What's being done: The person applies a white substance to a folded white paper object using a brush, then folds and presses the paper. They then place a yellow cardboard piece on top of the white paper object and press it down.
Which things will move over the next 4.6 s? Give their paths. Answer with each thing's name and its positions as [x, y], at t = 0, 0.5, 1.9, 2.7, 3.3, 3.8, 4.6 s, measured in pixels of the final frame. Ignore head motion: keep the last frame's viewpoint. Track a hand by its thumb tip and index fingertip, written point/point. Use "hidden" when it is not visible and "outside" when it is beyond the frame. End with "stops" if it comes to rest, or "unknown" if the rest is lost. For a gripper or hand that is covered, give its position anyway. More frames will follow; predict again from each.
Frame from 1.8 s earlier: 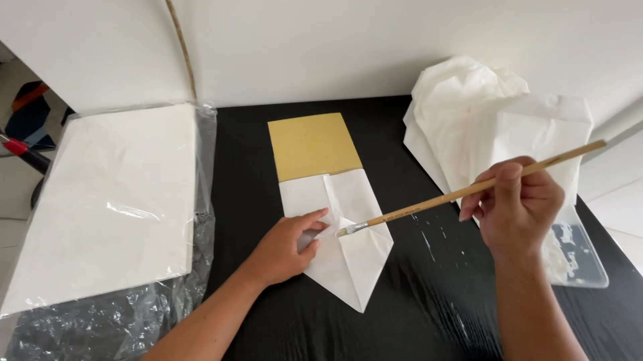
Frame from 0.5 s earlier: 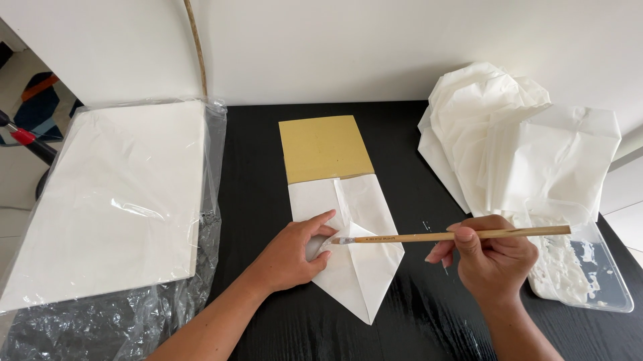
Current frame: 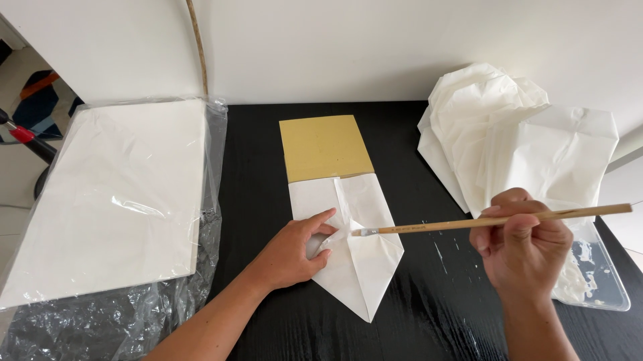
wooden-handled paintbrush: [490, 222] [504, 212] [441, 228] [465, 250] [470, 220] [459, 221] [470, 209]
right hand: [526, 218]/[488, 212] [545, 203]/[520, 201] [471, 222]/[451, 225] [472, 257]/[460, 244] [498, 210]/[476, 219] [490, 212]/[466, 218] [513, 192]/[487, 205]

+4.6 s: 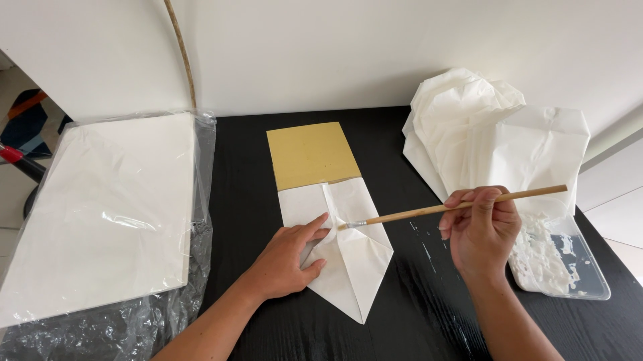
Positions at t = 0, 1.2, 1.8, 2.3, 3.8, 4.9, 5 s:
wooden-handled paintbrush: [452, 207] [452, 204] [456, 204] [515, 202] [589, 251] [462, 202] [464, 203]
left hand: [324, 264]/[326, 214] [324, 263]/[335, 220] [324, 262]/[340, 227] [317, 262]/[348, 253] [329, 286]/[337, 259] stops
right hand: [491, 188]/[468, 202] [495, 178]/[469, 195] [488, 180]/[468, 198] [547, 179]/[520, 198] outside [494, 178]/[473, 197] [499, 179]/[475, 197]

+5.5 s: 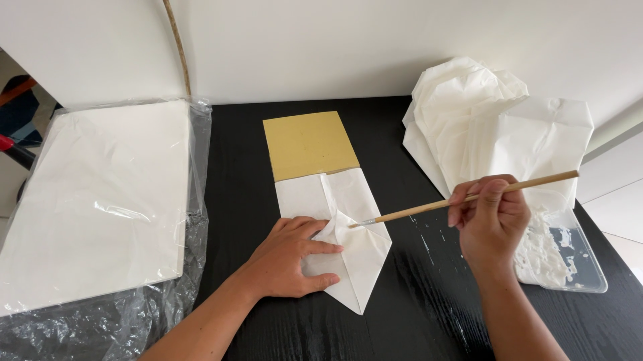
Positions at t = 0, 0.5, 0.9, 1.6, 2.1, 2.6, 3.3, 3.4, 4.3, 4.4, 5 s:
wooden-handled paintbrush: [463, 200] [475, 200] [457, 202] [449, 200] [450, 198] [449, 199] [456, 200] [456, 199] [451, 199] [450, 201] [457, 202]
right hand: [498, 177]/[476, 194] [508, 179]/[483, 196] [494, 183]/[469, 197] [487, 182]/[464, 195] [494, 181]/[469, 195] [492, 180]/[467, 194] [505, 181]/[475, 190] [510, 182]/[480, 188] [501, 187]/[477, 195] [496, 187]/[473, 198] [504, 190]/[478, 199]

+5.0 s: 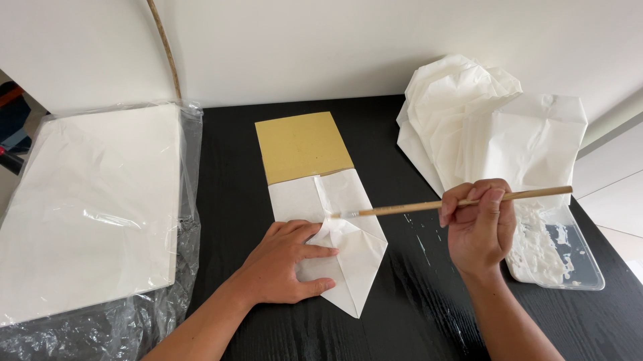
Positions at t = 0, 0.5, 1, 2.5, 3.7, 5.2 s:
wooden-handled paintbrush: [451, 203] [460, 204] [456, 206] [445, 213] [427, 217] [430, 218]
right hand: [498, 190]/[472, 200] [508, 187]/[479, 197] [497, 193]/[472, 203] [482, 199]/[459, 211] [460, 207]/[439, 218] [462, 205]/[443, 219]

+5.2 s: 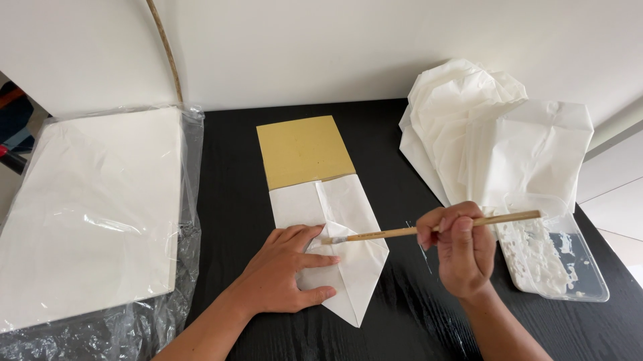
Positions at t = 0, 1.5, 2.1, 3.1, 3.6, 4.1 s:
wooden-handled paintbrush: [432, 229] [449, 227] [453, 220] [429, 226] [452, 220] outside
right hand: [464, 217]/[445, 230] [481, 217]/[458, 228] [491, 207]/[467, 219] [471, 216]/[449, 227] [492, 208]/[469, 221] outside

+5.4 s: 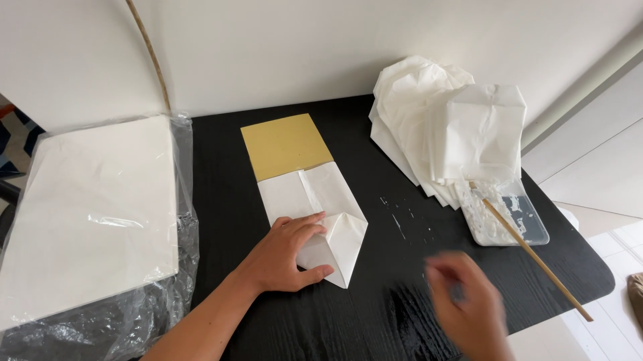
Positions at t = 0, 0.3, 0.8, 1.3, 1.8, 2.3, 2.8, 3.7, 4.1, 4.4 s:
folded white paper bag: [314, 220] [314, 220] [315, 229] [316, 231] [318, 234] [323, 274] [328, 314] [328, 320] [329, 307] [330, 303]
yellow cardboard piece: [286, 146] [286, 146] [286, 146] [286, 146] [286, 146] [305, 176] [312, 206] [316, 211] [321, 204] [326, 203]
left hand: [330, 272]/[326, 233] [333, 278]/[325, 225] [344, 289]/[328, 236] [344, 299]/[318, 241] [341, 301]/[319, 246] outside/[313, 312] outside outside [334, 355]/[329, 357] [338, 343]/[328, 346]
right hand: [432, 273]/[427, 266] [347, 246]/[332, 216] [336, 264]/[326, 234] [337, 264]/[321, 245] [337, 279]/[325, 248] outside/[345, 314] outside outside outside [347, 356]/[345, 355]

